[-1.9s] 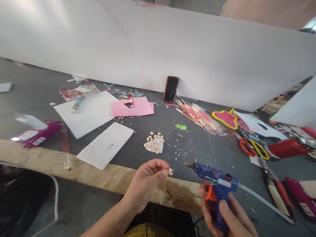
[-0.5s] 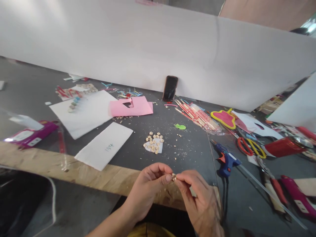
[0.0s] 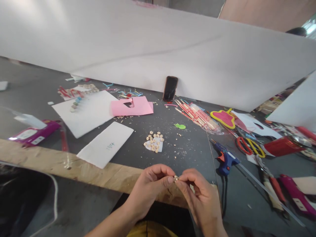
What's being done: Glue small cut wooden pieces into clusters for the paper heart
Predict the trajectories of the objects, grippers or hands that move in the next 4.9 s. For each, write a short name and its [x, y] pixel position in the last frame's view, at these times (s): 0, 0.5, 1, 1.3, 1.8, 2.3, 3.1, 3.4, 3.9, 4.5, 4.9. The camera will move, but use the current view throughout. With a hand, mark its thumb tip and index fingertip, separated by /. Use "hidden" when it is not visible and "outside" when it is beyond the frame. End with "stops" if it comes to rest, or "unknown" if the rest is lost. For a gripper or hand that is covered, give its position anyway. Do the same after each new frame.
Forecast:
small glued cluster of wooden pieces: [176, 178] [176, 179] [177, 180] [178, 186] [179, 187] [180, 186] [180, 184] [179, 188] stops
left hand: [175, 178]/[174, 176] [176, 177]/[174, 177] [176, 177]/[174, 169] [177, 179]/[176, 169] [179, 184]/[176, 169] [180, 184]/[176, 169] [179, 183]/[175, 166] [180, 186]/[176, 168] [181, 186]/[176, 166] [180, 184]/[175, 167] [180, 183]/[175, 167]
right hand: [179, 179]/[179, 185] [181, 180]/[179, 185] [179, 185]/[176, 174] [179, 187]/[176, 184] [181, 188]/[178, 185] [180, 186]/[177, 186] [184, 187]/[181, 189] [181, 192]/[176, 183] [179, 190]/[177, 185] stops

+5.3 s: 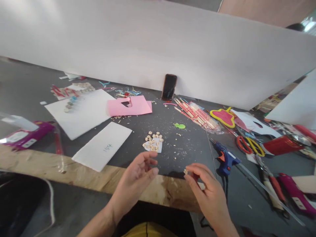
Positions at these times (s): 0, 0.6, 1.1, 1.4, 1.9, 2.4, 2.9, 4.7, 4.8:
blue hot glue gun: [226, 158] [226, 158] [226, 158] [226, 158] [227, 155] [259, 175] [229, 178] hidden hidden
small glued cluster of wooden pieces: [186, 172] [172, 166] stops
left hand: [157, 167]/[155, 155] [132, 160]/[133, 151] [149, 159]/[154, 149] [153, 139]/[157, 129] [171, 127]/[174, 120] [170, 141]/[176, 139] [177, 144]/[178, 149] [173, 160]/[170, 164] [173, 160]/[170, 164]
right hand: [188, 175]/[185, 171] [174, 168]/[172, 163] [203, 170]/[202, 161] [226, 171]/[227, 164] [220, 162]/[228, 156] [249, 182]/[241, 171] [225, 190]/[216, 180] unknown

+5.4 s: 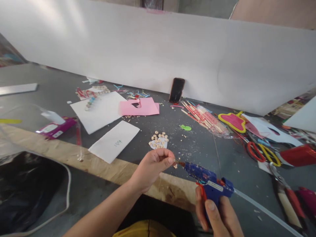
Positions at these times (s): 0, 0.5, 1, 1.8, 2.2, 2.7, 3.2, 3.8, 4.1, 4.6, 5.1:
blue hot glue gun: hidden [232, 169] [221, 160] stops
small glued cluster of wooden pieces: [175, 166] [175, 166] [175, 166] [175, 169] [177, 170] [175, 181] [176, 185] [177, 187] [178, 186] [178, 186] [178, 188]
tiny cut wooden piece: [175, 161] [170, 159] [167, 164] [165, 168] [168, 171] hidden hidden hidden hidden hidden hidden
left hand: [176, 156]/[174, 161] [171, 156]/[169, 160] [168, 160]/[166, 164] [166, 163]/[163, 168] [170, 168]/[167, 173] [170, 175]/[172, 182] [172, 178]/[173, 187] [172, 180]/[175, 187] [172, 180]/[177, 184] [171, 180]/[175, 183] [174, 182]/[172, 181]

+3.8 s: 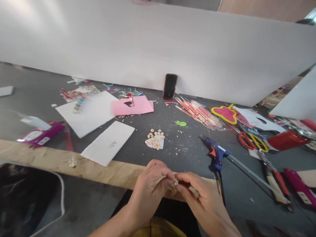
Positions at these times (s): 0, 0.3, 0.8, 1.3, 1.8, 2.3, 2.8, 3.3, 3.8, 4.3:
small glued cluster of wooden pieces: [176, 182] [177, 180] [177, 180] [177, 183] [176, 182] [177, 182] [177, 183] [177, 181] [186, 163] [184, 160]
left hand: [171, 175]/[174, 182] [170, 175]/[175, 179] [169, 176]/[174, 178] [173, 177]/[170, 176] [173, 176]/[170, 174] [176, 177]/[171, 175] [175, 177]/[170, 174] [176, 176]/[171, 174] [169, 163]/[172, 161] [177, 153]/[179, 158]
right hand: [178, 184]/[171, 180] [179, 183]/[172, 178] [180, 183]/[173, 178] [179, 185]/[171, 179] [179, 184]/[171, 179] [179, 185]/[173, 179] [179, 186]/[172, 182] [178, 185]/[173, 177] [188, 164]/[185, 162] [193, 165]/[191, 158]

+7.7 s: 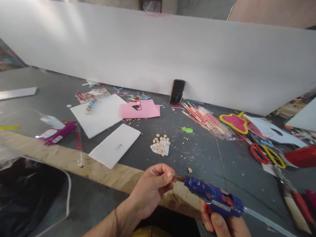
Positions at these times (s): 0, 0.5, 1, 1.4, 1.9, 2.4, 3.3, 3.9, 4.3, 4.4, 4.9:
small glued cluster of wooden pieces: [190, 170] [190, 170] [190, 170] [190, 170] [190, 170] [183, 181] [183, 191] [185, 193] [185, 195] [184, 195] [187, 193]
tiny cut wooden piece: [174, 174] [175, 175] [173, 173] [169, 169] [175, 174] [180, 179] hidden hidden hidden hidden hidden
left hand: [175, 172]/[170, 176] [175, 172]/[171, 177] [173, 171]/[170, 176] [169, 166]/[167, 173] [175, 171]/[171, 176] [181, 176]/[177, 182] [182, 188]/[182, 191] [182, 191]/[182, 192] [184, 194]/[187, 194] [184, 195]/[186, 194] [182, 191]/[183, 193]

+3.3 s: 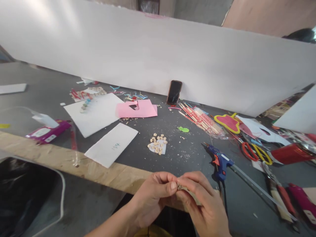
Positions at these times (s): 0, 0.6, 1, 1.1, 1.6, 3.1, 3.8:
small glued cluster of wooden pieces: [180, 187] [182, 189] [181, 190] [180, 190] [183, 189] [180, 194] [181, 195]
left hand: [179, 183]/[178, 186] [179, 186]/[179, 187] [181, 189]/[183, 189] [180, 189]/[183, 189] [179, 186]/[179, 188] [182, 191]/[179, 197] [183, 192]/[180, 199]
right hand: [181, 189]/[176, 182] [183, 190]/[177, 183] [182, 192]/[176, 183] [182, 193]/[175, 182] [184, 191]/[178, 183] [181, 194]/[178, 187] [181, 198]/[178, 188]

